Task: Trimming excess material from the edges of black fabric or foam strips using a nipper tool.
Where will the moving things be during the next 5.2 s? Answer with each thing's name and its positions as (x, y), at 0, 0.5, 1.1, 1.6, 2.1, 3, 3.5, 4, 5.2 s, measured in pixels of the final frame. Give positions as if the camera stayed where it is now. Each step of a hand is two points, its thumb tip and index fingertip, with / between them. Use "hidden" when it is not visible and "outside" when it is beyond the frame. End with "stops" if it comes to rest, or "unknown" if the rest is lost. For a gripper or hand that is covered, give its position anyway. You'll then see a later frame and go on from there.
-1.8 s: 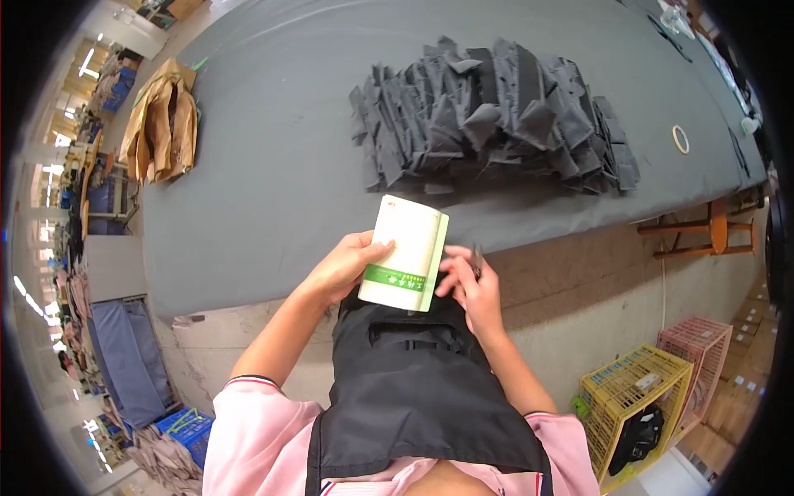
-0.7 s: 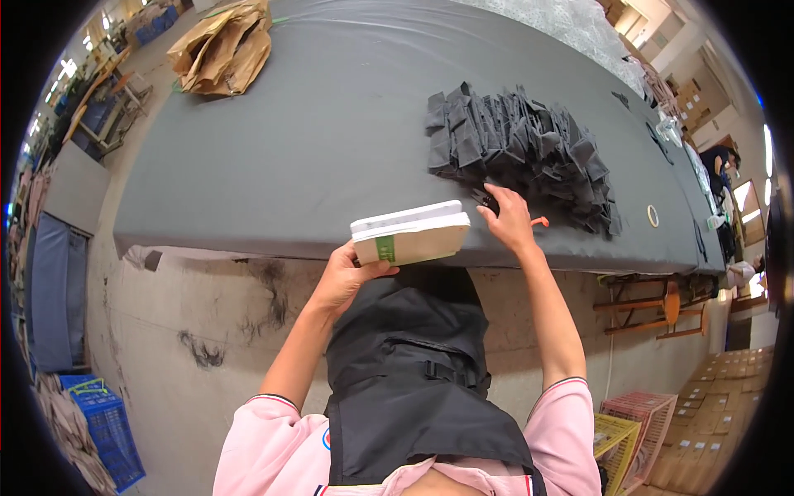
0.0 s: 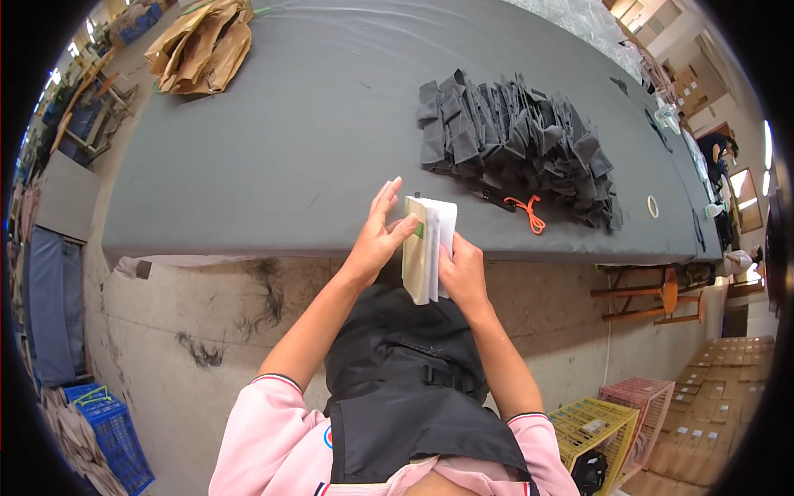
small notebook with green-striped cover: (428, 249) (417, 231) (411, 227) (411, 229) (409, 228) (410, 220) (408, 226) stops
black-capped pen: hidden hidden hidden hidden (414, 225) (468, 224) (441, 232) (459, 213) (460, 219)
left hand: (417, 219)/(393, 180) (400, 241)/(381, 213) (418, 242)/(410, 206) (381, 231)/(360, 192) (369, 232)/(353, 201) (402, 229)/(391, 224) (387, 233)/(380, 243) (401, 232)/(387, 253) (383, 228)/(382, 242)
right hand: (435, 247)/(435, 237) (449, 225)/(470, 196) (455, 240)/(468, 212) (443, 249)/(467, 213) (418, 243)/(419, 219) (449, 240)/(450, 214) (420, 238)/(421, 230) (421, 218)/(451, 201) (450, 229)/(463, 203)

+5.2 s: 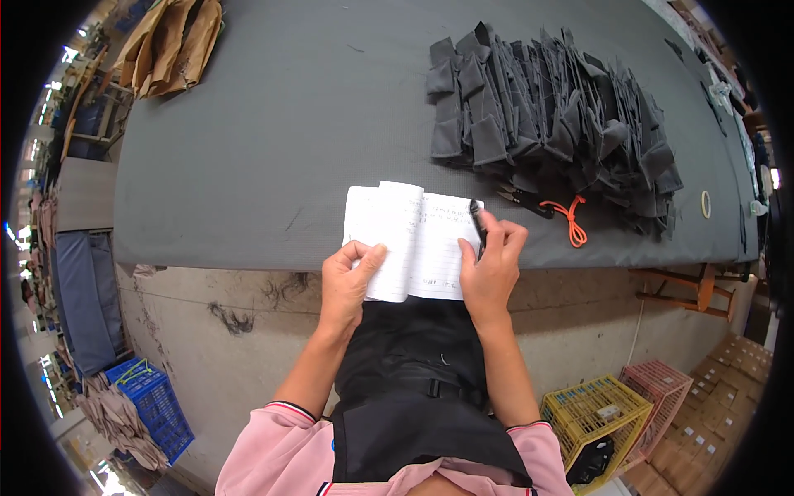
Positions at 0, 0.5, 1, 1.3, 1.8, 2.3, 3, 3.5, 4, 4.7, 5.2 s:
black-capped pen: (480, 231) (481, 238) (498, 232) (500, 236) (492, 234) (493, 233) (493, 233) (494, 233) (496, 236) stops
left hand: (382, 246)/(381, 262) (440, 289)/(428, 258) (373, 248)/(358, 217) (374, 250)/(348, 213) (444, 309)/(444, 266) (395, 271)/(352, 229) (394, 270)/(356, 230) (394, 269)/(359, 230) (389, 272)/(362, 228) (389, 277)/(380, 226) (387, 275)/(381, 226)
right hand: (468, 240)/(484, 212) (444, 240)/(465, 226) (468, 234)/(482, 218) (468, 235)/(487, 213) (472, 230)/(470, 234) (471, 231)/(471, 238) (471, 232)/(471, 235) (471, 235)/(470, 229) (473, 238)/(471, 232) (470, 245)/(471, 247) (470, 242)/(471, 245)

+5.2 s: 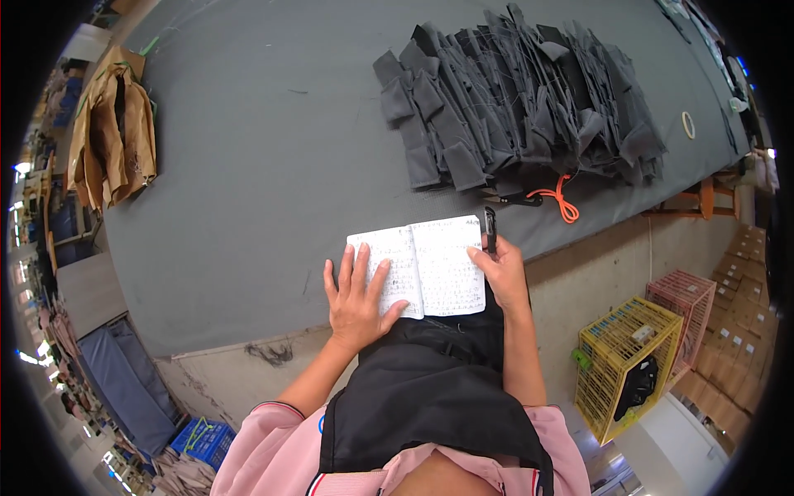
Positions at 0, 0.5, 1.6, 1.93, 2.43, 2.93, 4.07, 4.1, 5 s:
small notebook with green-striped cover: (417, 269) (417, 267) (417, 268) (417, 266) (413, 263) (395, 253) (395, 259) (394, 259) (433, 269)
black-capped pen: (491, 241) (488, 237) (488, 236) (489, 235) (481, 229) (445, 227) (444, 219) (443, 219) (497, 243)
right hand: (470, 249)/(471, 250) (467, 249)/(468, 246) (468, 245)/(468, 242) (468, 245)/(469, 243) (463, 240)/(466, 237) (435, 237)/(439, 224) (438, 233)/(437, 223) (438, 233)/(437, 223) (485, 255)/(473, 241)

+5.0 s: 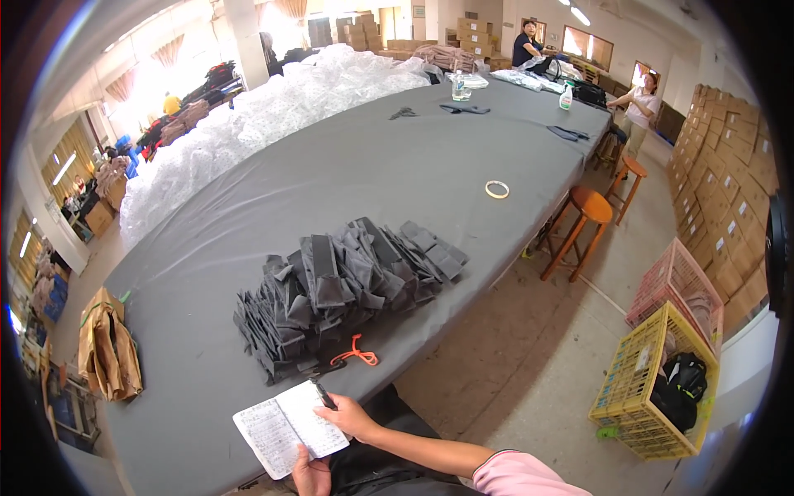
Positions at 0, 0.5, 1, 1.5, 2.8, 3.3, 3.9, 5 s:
small notebook with green-striped cover: (292, 428) (316, 415) (332, 410) (349, 404) (337, 411) (348, 399) (341, 419) (357, 431)
black-capped pen: (328, 401) (361, 391) (381, 391) (392, 384) (337, 399) (346, 392) (345, 407) (360, 422)
left hand: (299, 446)/(297, 432) (319, 434)/(322, 421) (338, 429)/(335, 417) (356, 423)/(350, 409) (346, 430)/(348, 417) (353, 423)/(355, 411) (350, 446)/(356, 439) (352, 446)/(355, 439)
right hand: (315, 409)/(313, 405) (345, 399)/(344, 398) (363, 398)/(361, 393) (376, 401)/(389, 380) (350, 420)/(341, 392) (348, 424)/(346, 396) (341, 406)/(324, 378) (385, 423)/(392, 406)

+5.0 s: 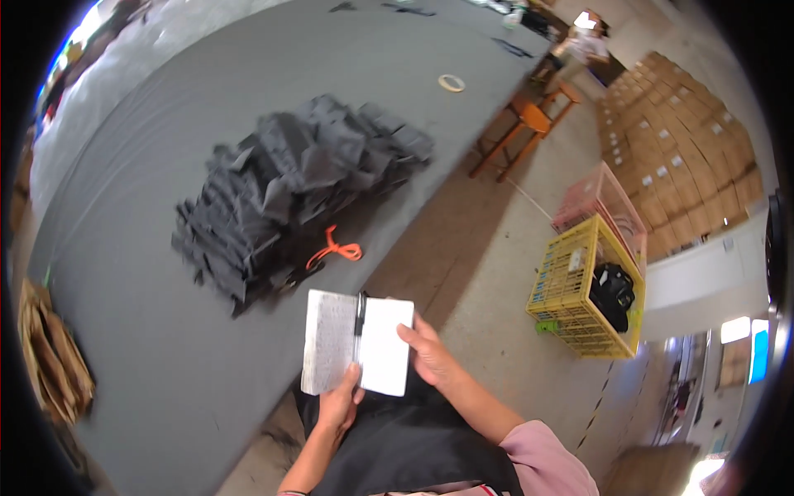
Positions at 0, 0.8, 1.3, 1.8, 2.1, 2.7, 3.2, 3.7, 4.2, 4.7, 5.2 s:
small notebook with green-striped cover: (357, 345) (387, 362) (365, 376) (358, 396) (365, 406) hidden hidden hidden hidden hidden hidden
left hand: (356, 365)/(352, 356) (353, 401)/(341, 365) (345, 395)/(345, 377) (350, 384)/(343, 376) (346, 392)/(342, 381) (357, 400)/(358, 384) (353, 383)/(346, 368) (339, 352)/(329, 351) (338, 340)/(327, 334) (327, 349)/(313, 348) (326, 345)/(310, 345)
right hand: (397, 325)/(388, 306) (385, 359)/(372, 350) (375, 385)/(359, 371) (374, 403)/(354, 393) (384, 403)/(376, 396) (362, 394)/(357, 394) (352, 390)/(347, 391) (351, 391)/(346, 390) (350, 389)/(343, 389) (347, 390)/(339, 390) (343, 390)/(334, 389)

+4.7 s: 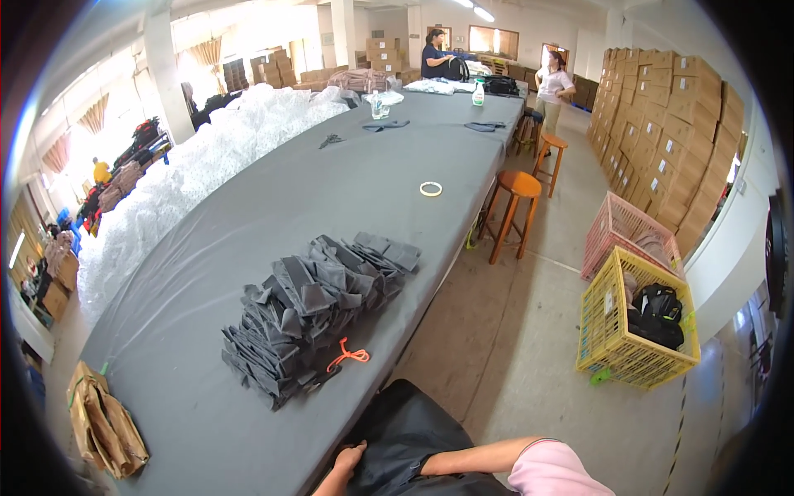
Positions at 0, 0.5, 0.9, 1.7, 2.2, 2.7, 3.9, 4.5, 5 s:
small notebook with green-striped cover: hidden hidden hidden (402, 486) (392, 420) (359, 422) (349, 426) (350, 420) (372, 418)
left hand: (363, 441)/(352, 443) (362, 437)/(350, 440) (356, 441)/(352, 445) (361, 446)/(363, 453) (391, 464)/(349, 427) (384, 454)/(357, 418) (349, 456)/(330, 439) (347, 453)/(328, 435) (382, 440)/(365, 418)
right hand: (381, 472)/(375, 473) (375, 471)/(368, 472) (371, 472)/(364, 472) (425, 480)/(392, 485) (394, 418)/(384, 413) (359, 424)/(350, 412) (375, 403)/(364, 411) (378, 401)/(368, 407) (367, 414)/(358, 414)

